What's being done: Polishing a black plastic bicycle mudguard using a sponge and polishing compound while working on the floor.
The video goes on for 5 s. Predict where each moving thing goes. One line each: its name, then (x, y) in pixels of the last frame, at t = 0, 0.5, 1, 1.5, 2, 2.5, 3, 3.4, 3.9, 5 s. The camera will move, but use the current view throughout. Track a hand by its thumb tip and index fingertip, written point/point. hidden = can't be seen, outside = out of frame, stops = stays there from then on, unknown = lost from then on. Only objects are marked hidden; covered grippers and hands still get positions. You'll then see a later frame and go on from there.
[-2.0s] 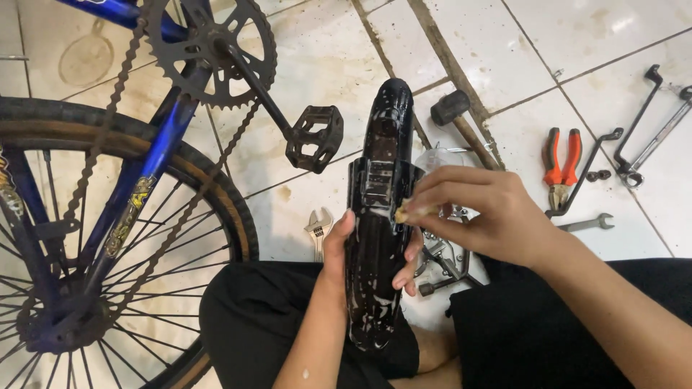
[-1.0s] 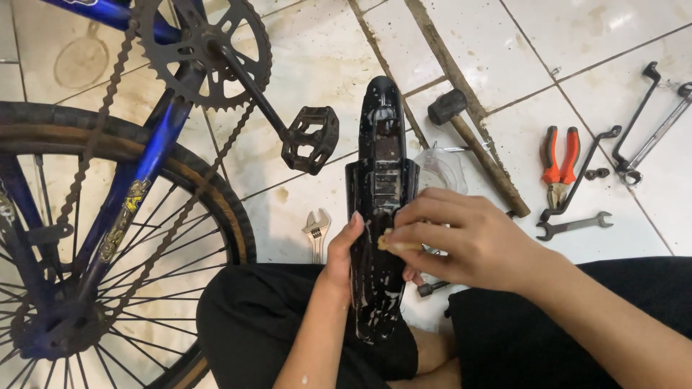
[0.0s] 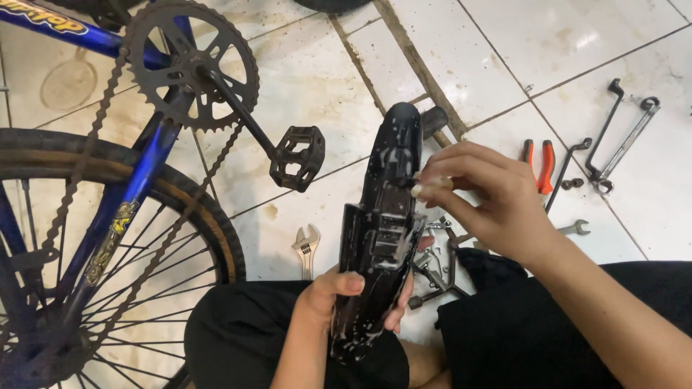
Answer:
black plastic mudguard: (381, 236) (402, 244) (404, 252) (410, 254) (413, 251) (415, 244) (414, 246) (415, 240) (415, 241) (387, 242)
small yellow sponge: (418, 190) (447, 163) (441, 167) (459, 136) (457, 163) (454, 158) (443, 183) (447, 172) (441, 184) (444, 182)
left hand: (356, 282)/(425, 242) (375, 304)/(424, 282) (385, 303)/(414, 308) (389, 309)/(420, 302) (402, 304)/(416, 293) (392, 265)/(418, 253) (396, 258)/(412, 236) (411, 266)/(410, 221) (409, 273)/(406, 222) (324, 228)/(377, 197)
right hand: (423, 202)/(419, 187) (452, 169)/(453, 160) (445, 175)/(447, 166) (459, 149)/(462, 143) (448, 176)/(448, 152) (444, 176)/(453, 164) (436, 191)/(444, 179) (441, 184)/(447, 170) (438, 199)/(439, 188) (444, 187)/(439, 176)

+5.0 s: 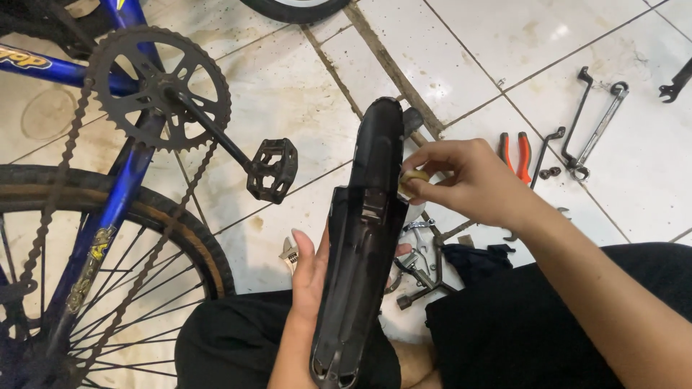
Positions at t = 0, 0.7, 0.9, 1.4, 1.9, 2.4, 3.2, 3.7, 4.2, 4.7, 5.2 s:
black plastic mudguard: (361, 243) (352, 248) (355, 252) (367, 263) (371, 262) (369, 265) (332, 258) (325, 256) (313, 258) (316, 256) (335, 260)
small yellow sponge: (411, 182) (399, 185) (403, 180) (374, 191) (381, 197) (373, 217) (412, 184) (387, 203) (390, 199) (393, 195) (397, 191)
left hand: (297, 233)/(349, 200) (321, 225)/(337, 185) (326, 233)/(342, 185) (345, 269)/(355, 190) (350, 271)/(361, 192) (349, 273)/(360, 194) (315, 257)/(316, 183) (307, 245)/(314, 181) (290, 243)/(302, 178) (298, 246)/(309, 180) (319, 249)/(327, 185)
right hand: (411, 186)/(406, 175) (396, 191)/(392, 178) (402, 185)/(400, 171) (380, 202)/(376, 193) (392, 204)/(385, 196) (388, 214)/(382, 211) (419, 189)/(411, 185) (409, 198)/(399, 206) (404, 208)/(401, 212) (405, 207)/(409, 207) (405, 199)/(394, 173)

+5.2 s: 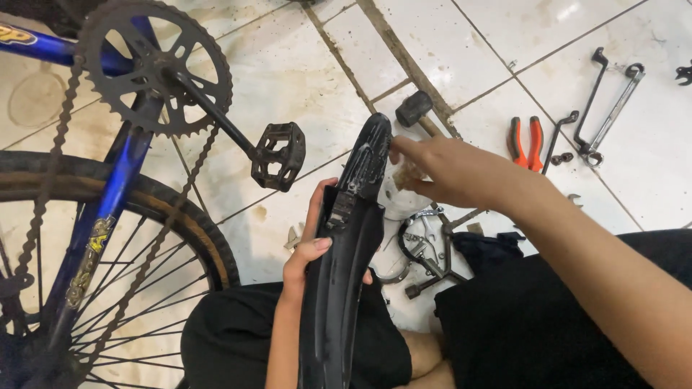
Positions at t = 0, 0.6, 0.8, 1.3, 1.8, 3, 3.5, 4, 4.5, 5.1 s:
black plastic mudguard: (343, 249) (349, 248) (349, 249) (350, 251) (352, 251) (332, 257) (330, 257) (349, 260) stops
small yellow sponge: (403, 176) hidden hidden hidden hidden hidden hidden (385, 157) (383, 177) (373, 218)
left hand: (327, 237)/(331, 172) (332, 236)/(334, 169) (331, 237)/(333, 171) (335, 243)/(339, 175) (339, 246)/(341, 172) (305, 235)/(353, 212) (305, 234)/(351, 211) (322, 243)/(349, 230) (321, 245)/(371, 236) (329, 239)/(382, 233)
right hand: (413, 184)/(400, 158) (404, 180)/(393, 180) (406, 178)/(395, 182) (403, 180)/(395, 180) (406, 178)/(398, 178) (403, 182)/(395, 184) (406, 187)/(398, 189) (405, 163)/(392, 155) (392, 182)/(391, 183) (384, 217)/(382, 218)

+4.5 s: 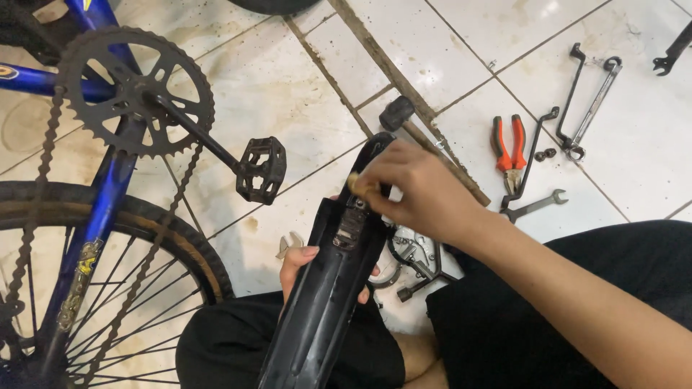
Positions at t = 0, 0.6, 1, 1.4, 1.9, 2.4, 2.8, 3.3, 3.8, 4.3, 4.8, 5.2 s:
black plastic mudguard: (333, 268) (339, 266) (342, 261) (355, 261) (355, 262) (342, 249) (334, 236) (344, 246) (339, 243) (330, 236) (350, 241) (352, 242)
small yellow sponge: (360, 185) (351, 225) (351, 210) (336, 223) (332, 218) (321, 219) (329, 218) (339, 218) (334, 222) (321, 242) (343, 209) (343, 202)
left hand: (305, 253)/(354, 243) (313, 247)/(367, 239) (322, 214)/(368, 210) (324, 191)/(363, 190) (284, 239)/(343, 238) (294, 238)/(338, 205) (300, 245)/(308, 184) (326, 243)/(310, 182) (311, 234)/(302, 183) (293, 234)/(296, 187) (331, 235)/(310, 184) (334, 233)/(314, 184)
right hand: (370, 190)/(368, 191) (363, 224)/(361, 226) (368, 215)/(360, 213) (347, 231)/(344, 229) (339, 222)/(339, 223) (332, 214)/(334, 221) (342, 248)/(351, 255) (342, 222)/(354, 232) (344, 224)/(346, 227) (324, 251)/(331, 254) (357, 209)/(354, 212) (352, 204)/(349, 204)

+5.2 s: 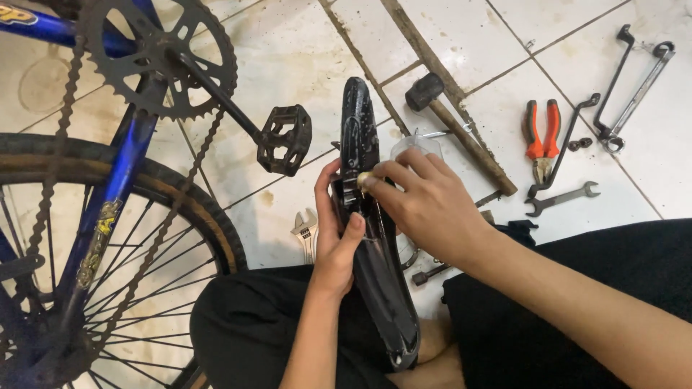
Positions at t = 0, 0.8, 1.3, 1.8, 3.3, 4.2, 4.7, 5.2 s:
black plastic mudguard: (372, 223) (364, 229) (352, 216) (346, 213) (214, 236) (226, 231) (313, 207) (309, 203)
small yellow sponge: (364, 180) (365, 203) (359, 219) (360, 242) (341, 235) (337, 239) (322, 246) (328, 241)
left hand: (355, 212)/(333, 161) (346, 210)/(325, 160) (337, 208)/(317, 159) (330, 211)/(309, 163) (236, 249)/(242, 208) (250, 252)/(257, 208) (308, 234)/(302, 196) (306, 220)/(297, 186)
right hand: (374, 184)/(370, 184) (365, 213)/(369, 212) (369, 219)/(369, 213) (362, 238)/(368, 236) (341, 235)/(352, 236) (339, 240)/(345, 240) (325, 249)/(333, 249) (327, 250)/(343, 246)

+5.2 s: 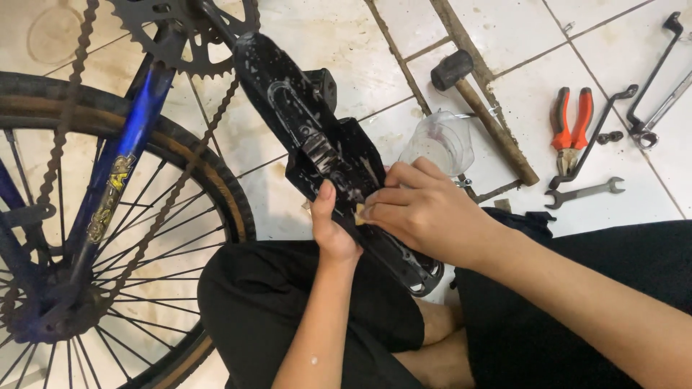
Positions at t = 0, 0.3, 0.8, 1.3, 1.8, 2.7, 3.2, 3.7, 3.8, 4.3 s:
black plastic mudguard: (338, 175) (285, 177) (263, 183) (263, 189) (259, 201) (282, 192) (320, 181) (338, 191) (341, 187) (343, 192)
small yellow sponge: (362, 213) (382, 211) (389, 203) (362, 218) (378, 179) (417, 135) (444, 101) (419, 126) (408, 134) (386, 162)
left hand: (334, 192)/(326, 156) (309, 191)/(283, 157) (291, 194)/(277, 154) (285, 207)/(279, 159) (232, 234)/(248, 161) (253, 240)/(259, 170) (315, 219)/(277, 174) (327, 224)/(292, 187) (324, 220)/(294, 191) (322, 220)/(314, 194)
right hand: (361, 222)/(376, 220) (385, 214)/(394, 213) (395, 206)/(398, 205) (366, 219)/(376, 223) (387, 182)/(385, 183) (409, 139)/(418, 127) (440, 112)/(446, 101) (425, 135)/(425, 127) (414, 144)/(414, 136) (402, 174)/(390, 164)

